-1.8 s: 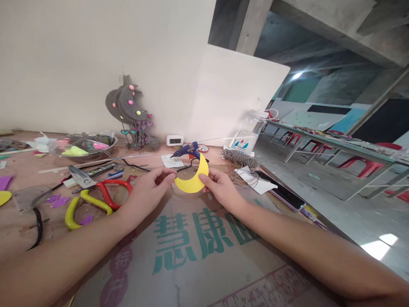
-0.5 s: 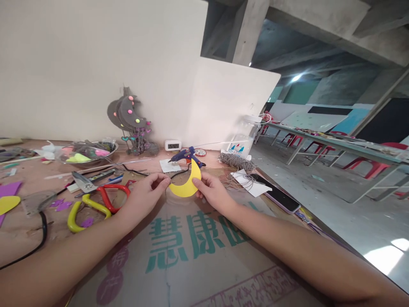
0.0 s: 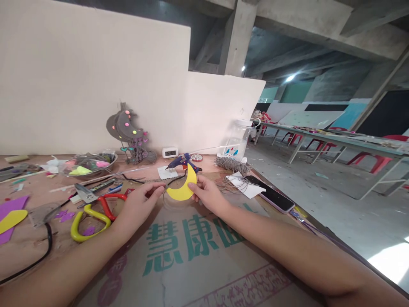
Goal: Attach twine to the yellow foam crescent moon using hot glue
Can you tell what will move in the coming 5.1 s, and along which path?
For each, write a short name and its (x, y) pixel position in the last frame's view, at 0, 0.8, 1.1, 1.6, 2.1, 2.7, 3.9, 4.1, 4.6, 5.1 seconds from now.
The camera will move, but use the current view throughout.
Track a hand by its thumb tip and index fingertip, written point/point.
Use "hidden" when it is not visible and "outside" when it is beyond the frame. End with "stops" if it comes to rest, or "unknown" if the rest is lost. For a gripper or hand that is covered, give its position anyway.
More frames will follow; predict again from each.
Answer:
yellow foam crescent moon: (186, 191) (184, 192) (183, 191) (184, 192) (184, 191) (181, 196) (179, 204) stops
blue hot glue gun: (181, 160) (181, 160) (181, 160) (182, 160) (191, 144) (200, 178) (189, 195) stops
left hand: (164, 188)/(166, 185) (163, 188)/(165, 191) (163, 188)/(164, 193) (164, 189)/(166, 192) (165, 189)/(166, 191) (163, 188)/(162, 195) stops
right hand: (188, 184)/(189, 185) (184, 188)/(186, 188) (201, 166)/(199, 166) (185, 170)/(187, 164) (189, 152)/(191, 150) (197, 182)/(194, 189) (186, 203)/(187, 199) (185, 204)/(185, 195) (184, 204)/(183, 195) (184, 204)/(186, 199)

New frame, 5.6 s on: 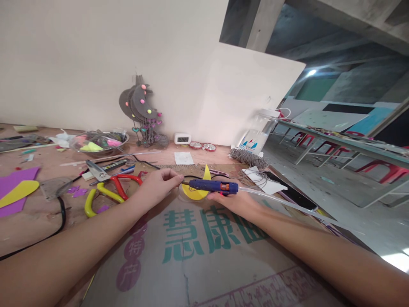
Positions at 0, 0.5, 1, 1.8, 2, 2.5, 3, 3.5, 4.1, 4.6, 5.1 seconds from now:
yellow foam crescent moon: (198, 194) (198, 193) (198, 191) (201, 186) (202, 185) (201, 185) (198, 176) (197, 181) (202, 187) (210, 197) (210, 198)
blue hot glue gun: (213, 186) (214, 185) (216, 184) (238, 148) (224, 135) (200, 148) stops
left hand: (184, 176)/(178, 185) (184, 176)/(178, 184) (184, 176)/(178, 183) (183, 173)/(179, 181) (183, 173)/(179, 180) (182, 173)/(179, 180) (178, 166)/(174, 176) (180, 170)/(177, 178) (183, 175)/(180, 182) (188, 182)/(186, 188) (187, 180)/(185, 185)
right hand: (207, 195)/(204, 185) (209, 194)/(208, 189) (209, 192)/(209, 188) (233, 151)/(225, 163) (219, 142)/(220, 144) (199, 155)/(202, 152) (208, 179)/(208, 182) (198, 197)/(194, 199) (216, 172)/(211, 172) (222, 164)/(217, 166) (200, 186)/(191, 174)

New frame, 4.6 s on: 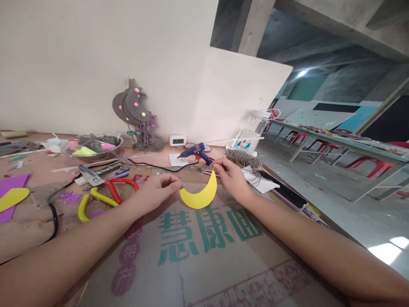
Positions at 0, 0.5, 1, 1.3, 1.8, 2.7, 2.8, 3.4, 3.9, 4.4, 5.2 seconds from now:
yellow foam crescent moon: (204, 198) (205, 199) (207, 199) (209, 200) (210, 200) (204, 179) stops
short piece of twine: hidden (181, 186) (184, 188) (186, 189) (187, 190) (179, 178) (180, 179) (180, 183) stops
left hand: (182, 184)/(180, 189) (182, 182)/(180, 187) (183, 186)/(180, 191) (184, 188)/(182, 193) (185, 189)/(183, 194) (178, 176)/(181, 178) (179, 178)/(181, 175) (180, 178)/(182, 178) (174, 171)/(173, 180) (177, 176)/(177, 180) (179, 179)/(178, 185)
right hand: (216, 165)/(211, 166) (194, 188)/(186, 175) (192, 188)/(193, 188) (193, 186)/(193, 188) (193, 185)/(194, 186) (197, 182)/(201, 191) (198, 181)/(201, 190) (197, 182)/(201, 191) (196, 183)/(200, 192) (197, 182)/(201, 192) (195, 186)/(198, 193)

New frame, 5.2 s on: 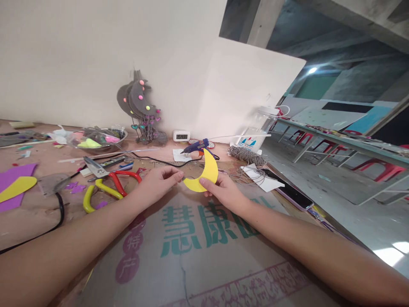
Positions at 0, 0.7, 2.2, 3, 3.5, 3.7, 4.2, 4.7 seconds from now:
yellow foam crescent moon: (207, 177) (211, 191) (205, 179) (209, 183) (209, 182) (210, 179) stops
right hand: (200, 181)/(202, 189) (196, 187)/(193, 184) (216, 170)/(210, 185) (199, 181)/(201, 185) (196, 189)/(199, 194) (199, 184)/(203, 194) (198, 186)/(202, 195) (199, 182)/(204, 193)

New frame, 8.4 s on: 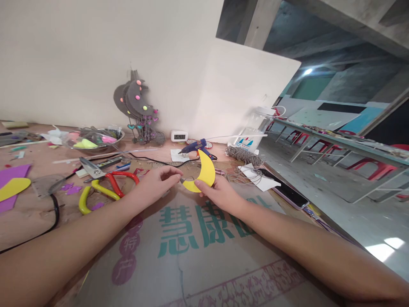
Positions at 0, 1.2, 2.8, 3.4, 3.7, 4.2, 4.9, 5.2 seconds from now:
yellow foam crescent moon: (205, 177) (204, 177) (206, 183) (209, 187) stops

